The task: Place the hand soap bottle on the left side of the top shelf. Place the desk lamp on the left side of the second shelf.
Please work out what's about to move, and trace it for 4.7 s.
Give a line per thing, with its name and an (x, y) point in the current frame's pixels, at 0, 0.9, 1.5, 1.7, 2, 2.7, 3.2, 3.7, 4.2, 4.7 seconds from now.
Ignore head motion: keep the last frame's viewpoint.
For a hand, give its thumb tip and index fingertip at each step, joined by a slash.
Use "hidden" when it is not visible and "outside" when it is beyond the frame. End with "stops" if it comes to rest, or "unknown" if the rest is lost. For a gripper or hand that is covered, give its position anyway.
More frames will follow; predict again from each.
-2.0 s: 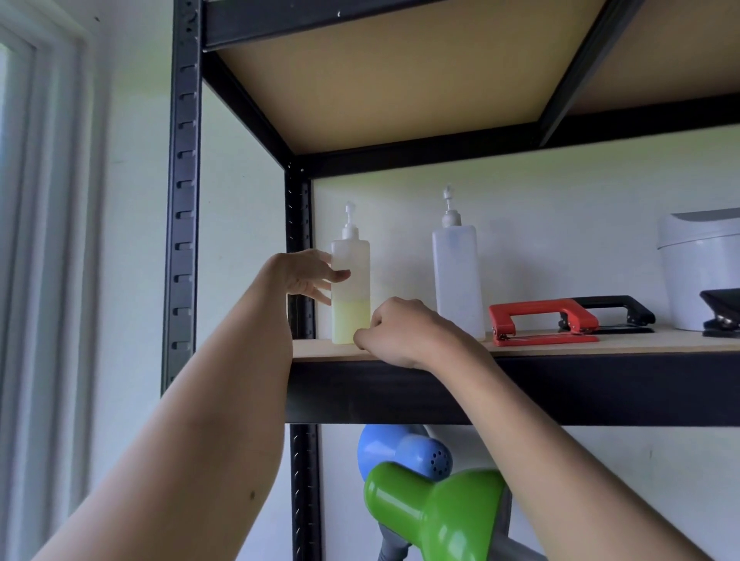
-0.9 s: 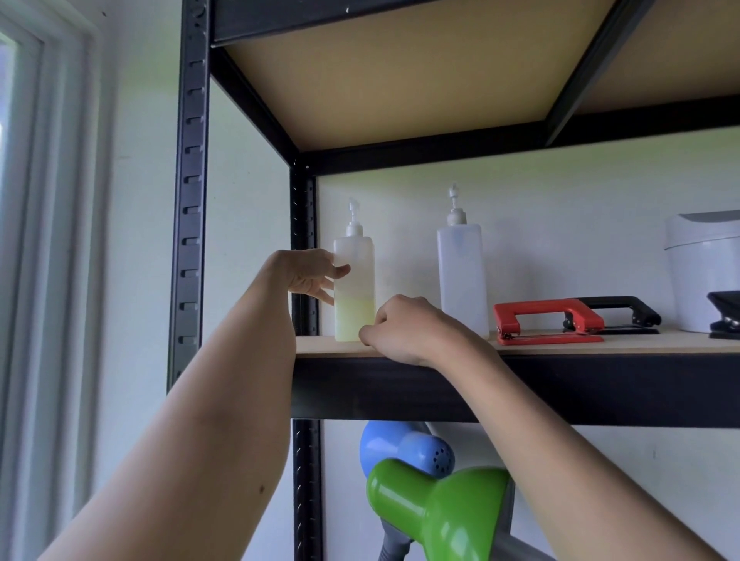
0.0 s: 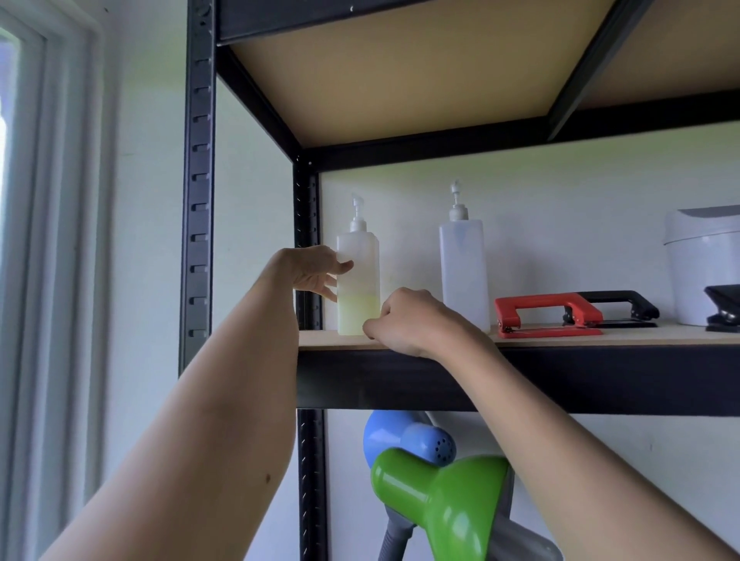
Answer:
pump bottle with yellow soap: (358, 281) (340, 294) hidden hidden hidden hidden hidden hidden hidden hidden
green desk lamp: (398, 534) (398, 534) (398, 534) (384, 527) (373, 531) (350, 557) outside outside outside outside
left hand: (354, 273)/(353, 276) (301, 356)/(300, 354) outside outside outside outside outside outside outside outside
right hand: (373, 329)/(395, 325) (376, 373)/(378, 361) outside outside outside outside outside outside outside outside

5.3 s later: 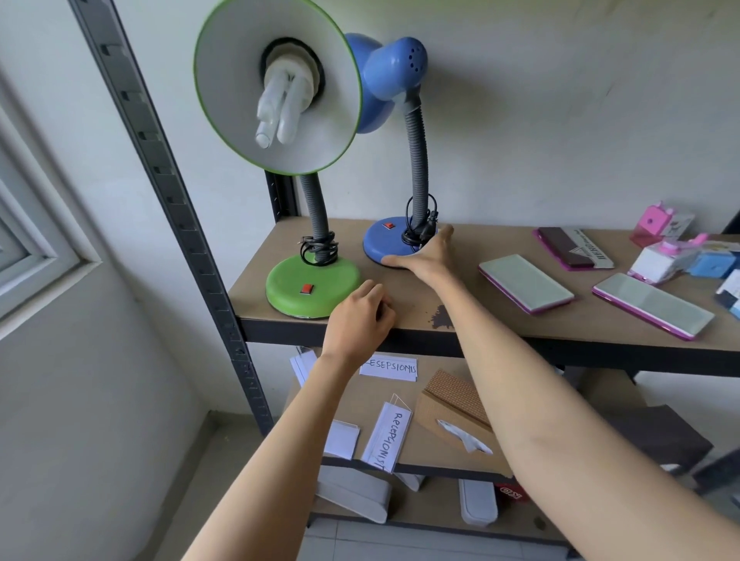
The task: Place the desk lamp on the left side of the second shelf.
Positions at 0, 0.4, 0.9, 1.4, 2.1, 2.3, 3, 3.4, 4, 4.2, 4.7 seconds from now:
blue desk lamp: (419, 160) (431, 163) (432, 166) (431, 165) (453, 169) (462, 171) (450, 179) (432, 186) stops
right hand: (384, 259)/(431, 237) (409, 273)/(433, 236) (400, 259)/(403, 239) (364, 261)/(378, 234) (396, 279)/(385, 248) (416, 286)/(395, 259) (398, 281)/(391, 255) (398, 291)/(390, 263) (411, 291)/(404, 261) (411, 290)/(404, 262) (414, 296)/(410, 263)

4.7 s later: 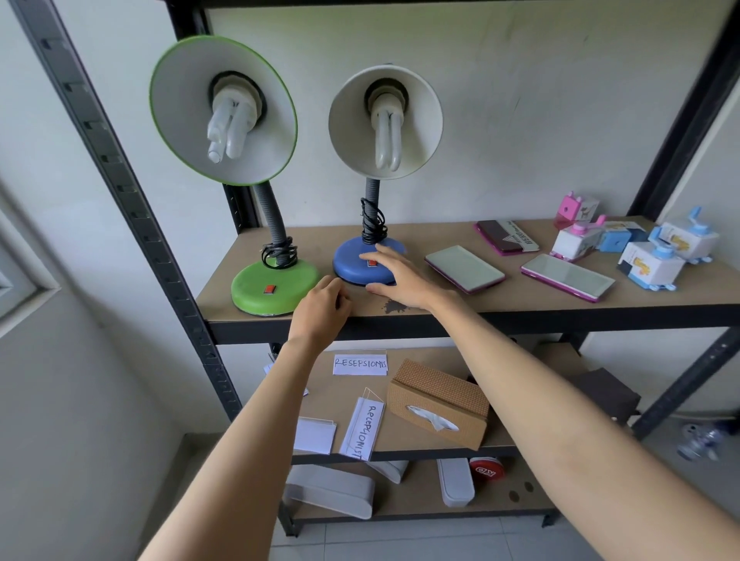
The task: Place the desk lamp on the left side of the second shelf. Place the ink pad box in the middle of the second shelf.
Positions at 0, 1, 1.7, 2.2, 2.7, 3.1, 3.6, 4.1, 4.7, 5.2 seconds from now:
Hero stamp pad box: (465, 268) (487, 243) (479, 248) (489, 265) (483, 267) (470, 271) (466, 268) (479, 268) stops
left hand: (339, 298)/(337, 305) (433, 290)/(426, 291) stops
right hand: (369, 288)/(364, 260) (489, 243)/(487, 250) (474, 243)/(478, 239) (472, 259)/(503, 256) (484, 241)/(435, 258) (490, 274)/(443, 251) (464, 286)/(468, 262) (476, 286)/(477, 267) (519, 234)/(489, 229) (536, 251)/(488, 226)

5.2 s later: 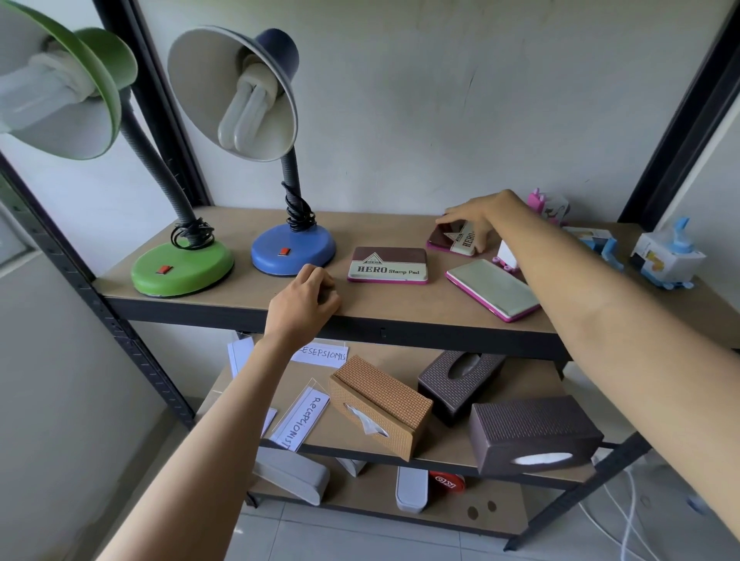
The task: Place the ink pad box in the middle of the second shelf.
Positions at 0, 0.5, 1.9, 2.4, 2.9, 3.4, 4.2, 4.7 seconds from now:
Hero stamp pad box: (456, 237) (426, 231) (436, 232) (475, 241) stops
Hero stamp pad box: (494, 288) (494, 288) (494, 288) (511, 293) (525, 310) (527, 254) (498, 296) (496, 297)
left hand: (332, 289)/(328, 288) (332, 291)/(328, 287) (341, 289)/(338, 286) (501, 314)/(493, 272) (512, 332)/(491, 301) (513, 221)/(498, 236) (521, 312)/(507, 271) (506, 317)/(504, 277)
right hand: (484, 254)/(441, 222) (421, 250)/(433, 222) (441, 226)/(453, 204) (547, 304)/(534, 288) (573, 318)/(564, 290) (548, 327)/(540, 313) (550, 319)/(554, 302) (554, 321)/(549, 310)

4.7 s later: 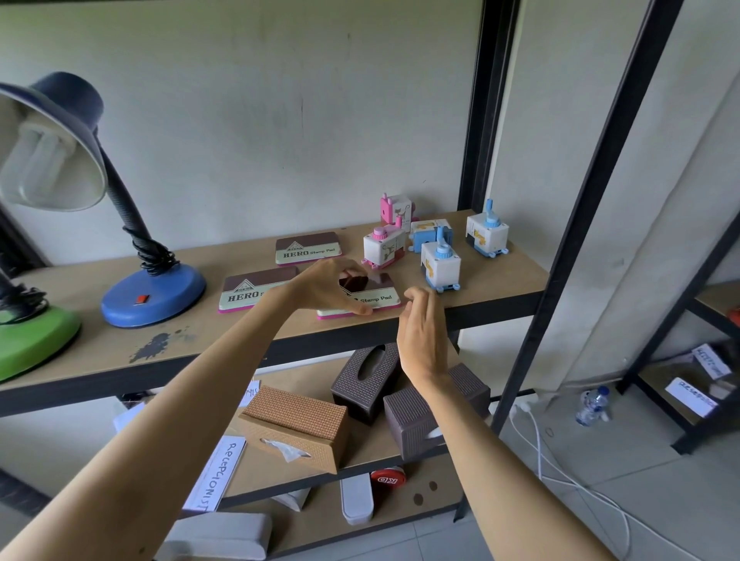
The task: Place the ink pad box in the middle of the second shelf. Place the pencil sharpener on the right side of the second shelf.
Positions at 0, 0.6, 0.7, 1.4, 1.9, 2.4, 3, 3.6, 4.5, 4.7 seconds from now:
left hand: (372, 310)/(368, 275) (374, 306)/(366, 275) (374, 307)/(368, 277) (419, 320)/(424, 311) (425, 321)/(431, 313) (422, 321)/(430, 313) (422, 322)/(429, 313) (390, 252)/(365, 227) (396, 227)/(384, 224) (405, 232)/(384, 228)
right hand: (410, 303)/(405, 295) (409, 305)/(404, 302) (409, 306)/(405, 302) (432, 281)/(470, 257) (432, 263)/(460, 245) (427, 242)/(448, 231) (420, 244)/(447, 229) (487, 272)/(488, 266) (483, 274)/(481, 267) (483, 275)/(482, 267)

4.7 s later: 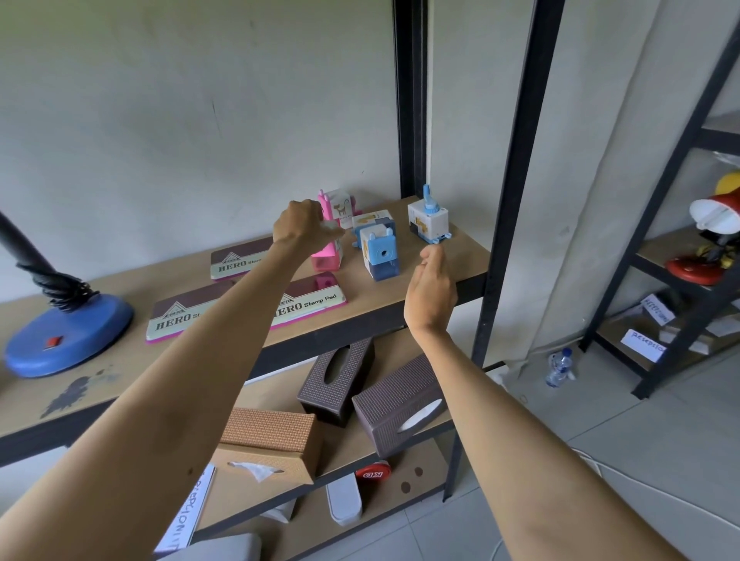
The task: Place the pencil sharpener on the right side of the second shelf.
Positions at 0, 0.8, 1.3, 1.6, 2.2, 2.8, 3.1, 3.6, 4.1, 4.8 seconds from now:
blue and white pencil sharpener: (428, 220) (428, 220) (428, 220) (428, 220) (427, 215) (411, 205) (412, 205) (412, 206) (415, 213) (415, 213)
left hand: (343, 229)/(322, 227) (335, 245)/(328, 219) (339, 236)/(325, 210) (366, 259)/(363, 266) (385, 294)/(376, 302) stops
right hand: (426, 264)/(424, 256) (426, 260)/(421, 256) (423, 264)/(422, 257) (430, 249)/(434, 242) (424, 226)/(452, 204) (406, 197)/(419, 182) (402, 200)/(417, 183) (397, 199)/(412, 182) (379, 232)/(363, 213) (376, 224)/(363, 199)

